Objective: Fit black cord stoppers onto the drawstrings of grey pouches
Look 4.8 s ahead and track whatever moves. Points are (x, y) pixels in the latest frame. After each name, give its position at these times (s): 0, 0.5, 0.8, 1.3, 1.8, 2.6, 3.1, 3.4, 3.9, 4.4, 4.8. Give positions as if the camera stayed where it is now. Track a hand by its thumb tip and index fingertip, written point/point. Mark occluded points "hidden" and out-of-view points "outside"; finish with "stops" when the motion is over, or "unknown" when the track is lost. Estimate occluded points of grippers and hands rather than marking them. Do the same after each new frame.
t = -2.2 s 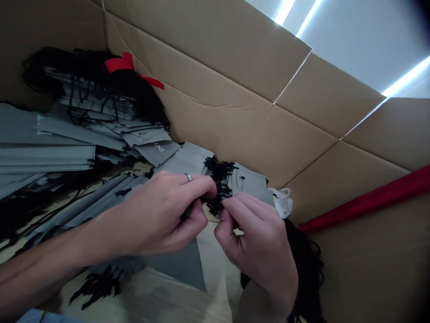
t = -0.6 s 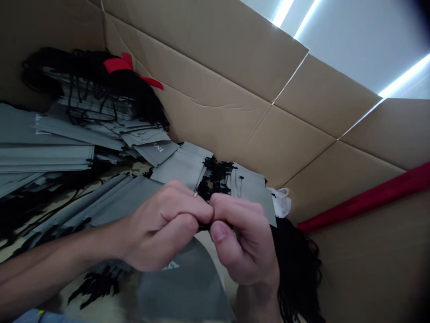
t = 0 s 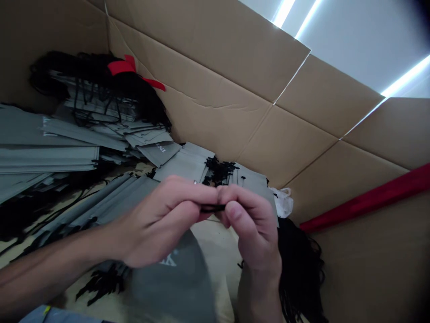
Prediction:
grey INTEX drawstring pouch: (169, 274) (162, 211) hidden hidden hidden (109, 223) (106, 233) stops
grey INTEX drawstring pouch: (183, 166) (183, 166) (183, 166) (183, 166) (183, 166) (183, 166) (183, 166) (183, 166) (183, 170) (209, 202) (213, 227)
left hand: (203, 198)/(202, 228) (199, 179)/(194, 186) (195, 178)/(189, 185) (194, 186)/(194, 191) (120, 90)/(125, 120) outside/(61, 92) (33, 21)/(96, 103) outside/(92, 92) (133, 103)/(145, 140) (185, 166)/(182, 170) (108, 78)/(129, 107)
right hand: (222, 204)/(224, 223) (220, 199)/(221, 186) (211, 195)/(214, 187) (199, 194)/(204, 187) (179, 174)/(182, 168) (182, 209)/(188, 207) (179, 210)/(185, 209) (188, 194)/(190, 181) (199, 179)/(204, 176) (236, 177)/(233, 185) (169, 194)/(161, 189)

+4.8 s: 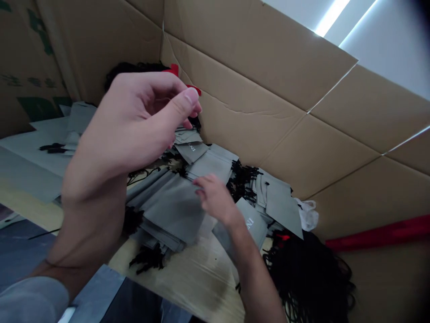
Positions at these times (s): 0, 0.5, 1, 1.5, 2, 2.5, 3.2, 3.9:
left hand: (205, 92)/(206, 114) (185, 80)/(190, 109) (199, 100)/(199, 127) (196, 96)/(199, 124) (197, 100)/(199, 125) (196, 99)/(198, 128) (196, 102)/(196, 132) (195, 104)/(196, 133)
right hand: (200, 189)/(192, 184) (171, 192)/(164, 195) (175, 196)/(158, 192) (175, 195)/(161, 191) (169, 193)/(157, 193) (168, 193)/(153, 191) (168, 201)/(152, 196) (167, 203)/(149, 198)

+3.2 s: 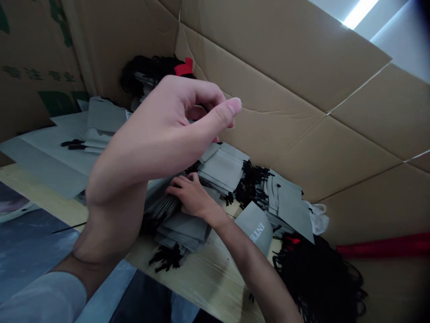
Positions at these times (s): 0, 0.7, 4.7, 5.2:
right hand: (181, 199)/(166, 194) (181, 201)/(163, 196) (183, 200)/(168, 194) (167, 196)/(143, 182)

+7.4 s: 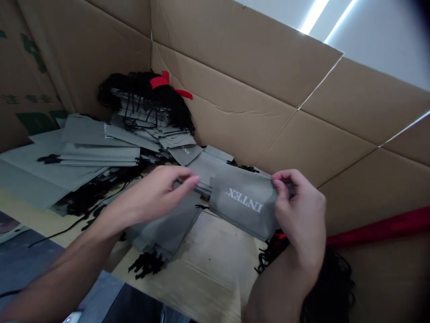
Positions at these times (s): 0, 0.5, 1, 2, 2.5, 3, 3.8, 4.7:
grey INTEX drawstring pouch: (243, 200) (240, 163) (228, 184) (225, 185) (229, 189) (238, 202) (246, 199) (237, 198)
left hand: (198, 178)/(197, 178) (227, 161)/(219, 160) (236, 168)/(237, 180) (235, 177)/(242, 177) (236, 181)/(239, 185) (237, 185)/(239, 183) (238, 182)/(242, 180) (236, 179)/(241, 177)
right hand: (279, 183)/(272, 182) (260, 201)/(262, 204) (247, 176)/(244, 171) (246, 183)/(247, 179) (246, 184)/(244, 182) (244, 186)/(248, 182) (249, 182)/(251, 178) (249, 182)/(250, 179)

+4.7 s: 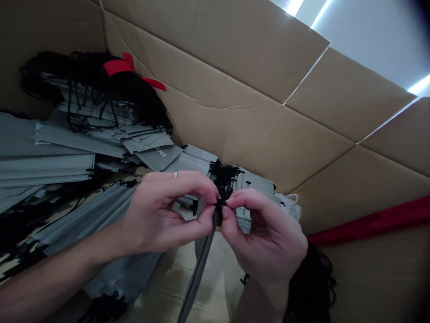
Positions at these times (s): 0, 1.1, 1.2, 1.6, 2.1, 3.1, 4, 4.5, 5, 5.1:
grey INTEX drawstring pouch: (200, 260) (202, 243) (203, 243) (194, 252) (202, 253) (190, 250) (195, 209) (202, 228) (188, 222) (195, 239)
left hand: (211, 204)/(216, 205) (213, 211)/(222, 211) (214, 208)/(222, 209) (208, 210)/(218, 207) (213, 207)/(221, 214) (217, 209)/(221, 205) (220, 204)/(227, 197) (213, 199)/(218, 205) (210, 209)/(213, 222) (211, 217)/(210, 230)
right hand: (228, 207)/(226, 208) (233, 207)/(232, 206) (234, 206)/(234, 206) (235, 204)/(234, 203) (234, 209)/(236, 207) (235, 207)/(236, 206) (237, 201)/(240, 201) (222, 211)/(225, 209) (223, 223)/(225, 223) (223, 230)/(229, 229)

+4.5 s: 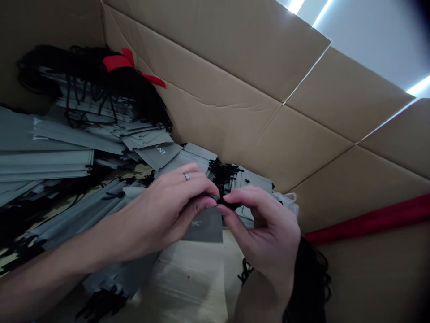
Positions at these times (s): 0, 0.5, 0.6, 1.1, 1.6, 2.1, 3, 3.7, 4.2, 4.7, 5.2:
grey INTEX drawstring pouch: (200, 224) (187, 217) (194, 234) (185, 270) (184, 246) (183, 260) (189, 271) (169, 300) (160, 240) (187, 274) (180, 266)
left hand: (211, 196)/(217, 202) (209, 205)/(211, 218) (210, 213)/(209, 226) (221, 213)/(227, 201) (219, 210)/(222, 203) (214, 211)/(202, 225) (211, 213)/(212, 224) (198, 230)/(210, 249) (208, 211)/(208, 220) (202, 225)/(174, 247) (200, 209)/(184, 233)
right hand: (221, 207)/(224, 205) (221, 219)/(224, 219) (222, 226)/(227, 225) (225, 209)/(234, 207) (233, 203)/(230, 211) (240, 200)/(234, 213) (215, 218)/(220, 212) (213, 247)/(222, 242) (207, 218)/(219, 237) (207, 238)/(220, 261) (199, 226)/(205, 220)

